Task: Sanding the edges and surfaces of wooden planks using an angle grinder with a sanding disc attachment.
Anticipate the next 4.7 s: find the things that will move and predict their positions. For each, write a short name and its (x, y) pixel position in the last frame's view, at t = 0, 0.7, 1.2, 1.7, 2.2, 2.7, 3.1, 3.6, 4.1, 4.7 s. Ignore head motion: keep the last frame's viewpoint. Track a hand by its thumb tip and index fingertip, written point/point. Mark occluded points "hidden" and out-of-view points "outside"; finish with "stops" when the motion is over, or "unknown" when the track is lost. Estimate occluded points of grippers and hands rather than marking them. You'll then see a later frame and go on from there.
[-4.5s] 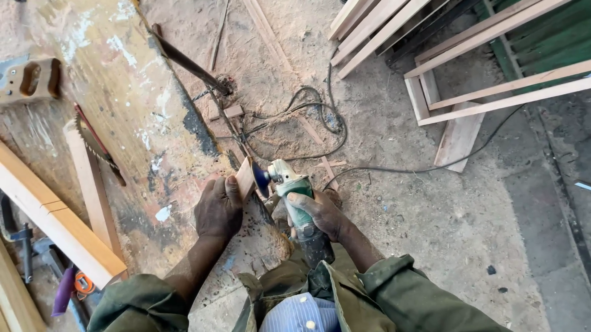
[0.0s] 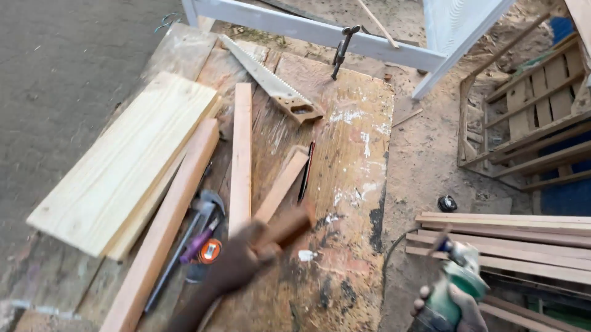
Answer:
green angle grinder with blue sanding disc: (452, 288) outside outside outside (382, 326) (388, 330) outside (373, 330) outside (388, 324)
short reddish-brown wood piece: (282, 231) (319, 318) (314, 318) (316, 314) (318, 314) (321, 306) (319, 308) (315, 315) (320, 307) (321, 307)
left hand: (273, 249)/(264, 244) outside outside/(290, 331) outside/(298, 320) outside/(296, 326) outside/(298, 318) outside/(301, 312) outside/(299, 317) (313, 331)/(302, 309) outside/(303, 310)
right hand: (452, 288)/(439, 277) outside outside outside (362, 331)/(380, 318) outside/(379, 322) outside outside/(359, 327) outside (372, 331)/(379, 322)

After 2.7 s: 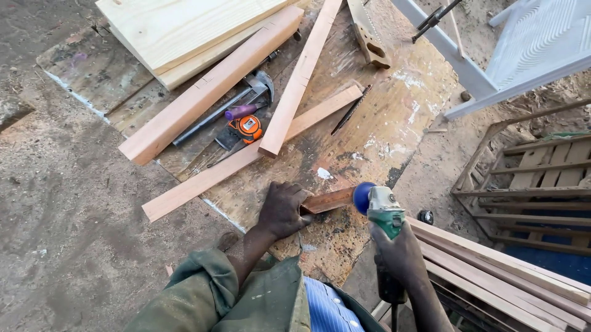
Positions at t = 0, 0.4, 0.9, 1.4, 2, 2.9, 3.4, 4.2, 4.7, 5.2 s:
green angle grinder with blue sanding disc: (387, 231) (371, 239) (376, 225) (381, 234) (390, 227) (371, 233) (429, 272) (395, 263) (379, 252) (375, 251)
short reddish-brown wood piece: (329, 200) (326, 202) (325, 201) (328, 201) (330, 201) (322, 203) (333, 214) (323, 218) (317, 217) (318, 216)
left hand: (311, 219)/(305, 202) (311, 218)/(308, 199) (309, 213)/(310, 197) (312, 218)/(311, 197) (312, 217)/(313, 197) (309, 214)/(311, 196) (298, 233)/(302, 211) (309, 233)/(303, 216) (303, 236)/(295, 219) (304, 232)/(294, 218)
right hand: (372, 226)/(379, 226) (354, 238)/(358, 237) (347, 223)/(361, 222) (364, 231)/(372, 233) (375, 225)/(380, 225) (347, 238)/(361, 232) (424, 261)/(411, 274) (383, 262)/(385, 252) (364, 249)/(371, 248) (360, 251)/(367, 247)

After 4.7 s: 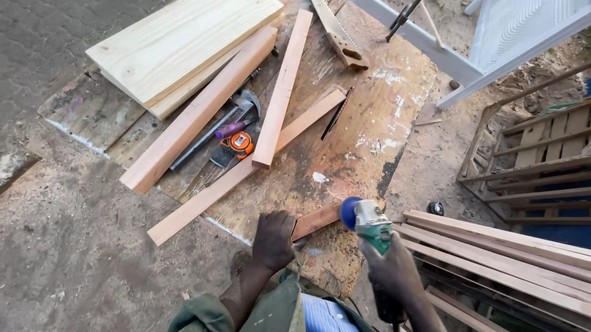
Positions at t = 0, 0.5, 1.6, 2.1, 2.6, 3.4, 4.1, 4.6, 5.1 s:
green angle grinder with blue sanding disc: (378, 245) (374, 245) (358, 245) (392, 226) (360, 261) (358, 263) (351, 252) (335, 258) (337, 261)
short reddish-brown wood piece: (316, 220) (316, 220) (308, 225) (319, 235) (304, 238) (305, 237) (297, 236) (291, 238) (290, 239)
left hand: (305, 241)/(294, 226) (305, 236)/(293, 224) (297, 237)/(289, 231) (299, 261)/(292, 246) (291, 256)/(285, 236) (291, 257)/(283, 235) (284, 252)/(272, 231) (281, 254)/(269, 236) (283, 253)/(271, 237)
right hand: (362, 244)/(370, 242) (358, 246)/(366, 242) (343, 250)/(360, 246) (314, 270)/(317, 261) (349, 274)/(359, 268) (342, 276)/(352, 257) (330, 258)/(346, 254) (321, 271)/(334, 260) (321, 271)/(341, 260)

